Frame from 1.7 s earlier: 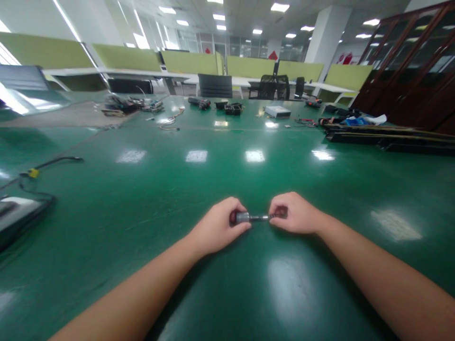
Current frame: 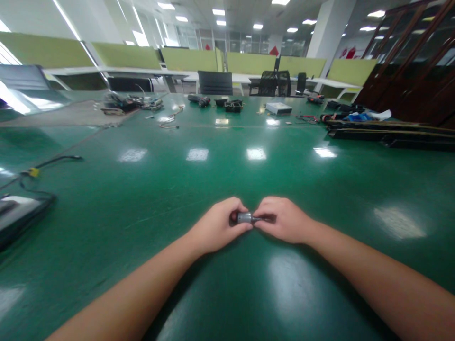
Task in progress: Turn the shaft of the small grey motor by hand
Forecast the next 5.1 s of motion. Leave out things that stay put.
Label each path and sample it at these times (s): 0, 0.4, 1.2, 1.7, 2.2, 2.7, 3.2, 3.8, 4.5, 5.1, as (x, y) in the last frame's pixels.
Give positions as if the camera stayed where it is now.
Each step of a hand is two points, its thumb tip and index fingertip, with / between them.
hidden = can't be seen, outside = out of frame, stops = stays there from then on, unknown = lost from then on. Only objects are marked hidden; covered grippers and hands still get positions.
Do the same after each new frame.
right hand: (258, 224)/(253, 222) (258, 226)/(255, 223) (262, 225)/(261, 222) (266, 223)/(266, 221) (272, 216)/(273, 215) (258, 226)/(256, 221) (256, 224)/(253, 221) (256, 226)/(253, 222) (256, 225)/(254, 222) (259, 224)/(258, 222)

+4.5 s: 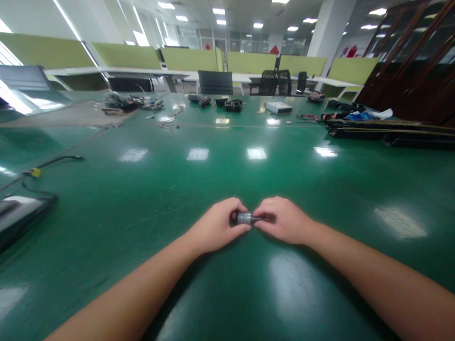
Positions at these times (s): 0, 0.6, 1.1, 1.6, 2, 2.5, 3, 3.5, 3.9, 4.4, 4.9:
right hand: (257, 225)/(254, 221) (260, 224)/(258, 221) (264, 222)/(262, 220) (272, 221)/(270, 220) (271, 220)/(270, 219) (257, 225)/(256, 221) (255, 223)/(252, 219) (257, 224)/(253, 221) (258, 224)/(254, 221) (258, 224)/(257, 221) (260, 223)/(259, 220)

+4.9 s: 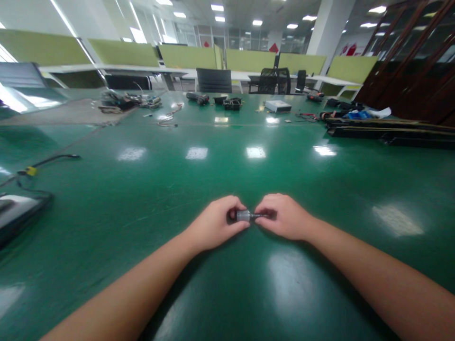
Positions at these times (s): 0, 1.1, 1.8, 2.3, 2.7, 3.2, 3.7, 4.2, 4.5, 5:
right hand: (258, 221)/(257, 219) (269, 219)/(268, 217) (259, 223)/(257, 220) (255, 222)/(253, 218) (255, 224)/(252, 219) (255, 222)/(253, 219) (257, 222)/(256, 221) (260, 222)/(257, 221) (263, 222)/(260, 220) (267, 221)/(265, 220)

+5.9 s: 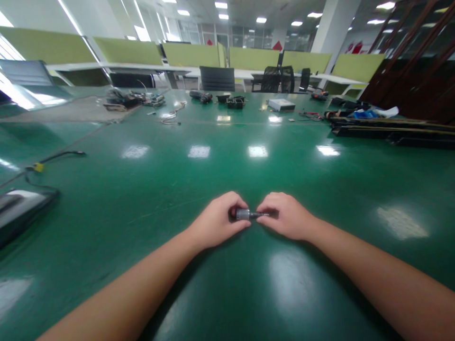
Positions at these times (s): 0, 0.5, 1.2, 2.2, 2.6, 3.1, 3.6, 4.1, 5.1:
right hand: (258, 221)/(258, 218) (260, 220)/(252, 210) (257, 220)/(256, 218) (260, 222)/(259, 219) (262, 220)/(260, 219) (267, 219)/(264, 218) (271, 219)/(267, 217) (276, 215)/(274, 213) (259, 221)/(256, 218)

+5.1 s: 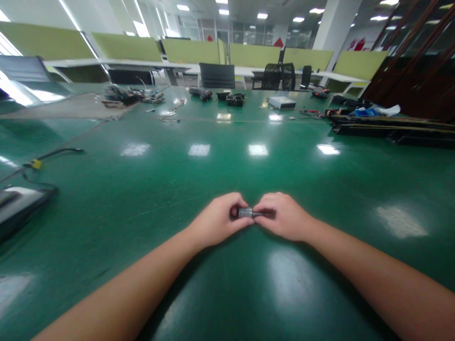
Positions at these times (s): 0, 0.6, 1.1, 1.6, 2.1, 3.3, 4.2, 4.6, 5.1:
right hand: (257, 220)/(254, 217) (257, 220)/(254, 218) (259, 221)/(254, 219) (261, 221)/(258, 220) (264, 221)/(262, 220) (276, 214)/(272, 214) (257, 221)/(251, 212) (259, 220)/(256, 216) (257, 220)/(253, 218)

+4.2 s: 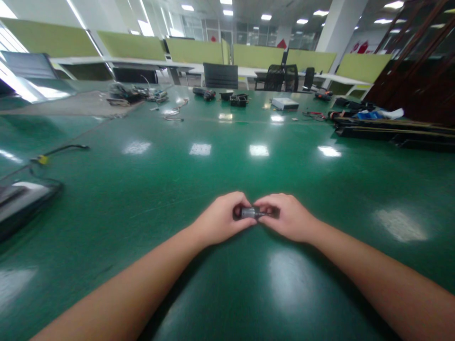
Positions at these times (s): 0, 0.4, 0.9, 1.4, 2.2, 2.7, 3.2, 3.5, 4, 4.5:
right hand: (261, 219)/(255, 210) (262, 218)/(260, 214) (260, 219)/(257, 216) (261, 219)/(258, 218) (263, 220)/(260, 219) (264, 221)/(264, 218) (268, 221)/(268, 219) (273, 220)/(274, 218) (273, 221)/(273, 219) (263, 219)/(259, 216)

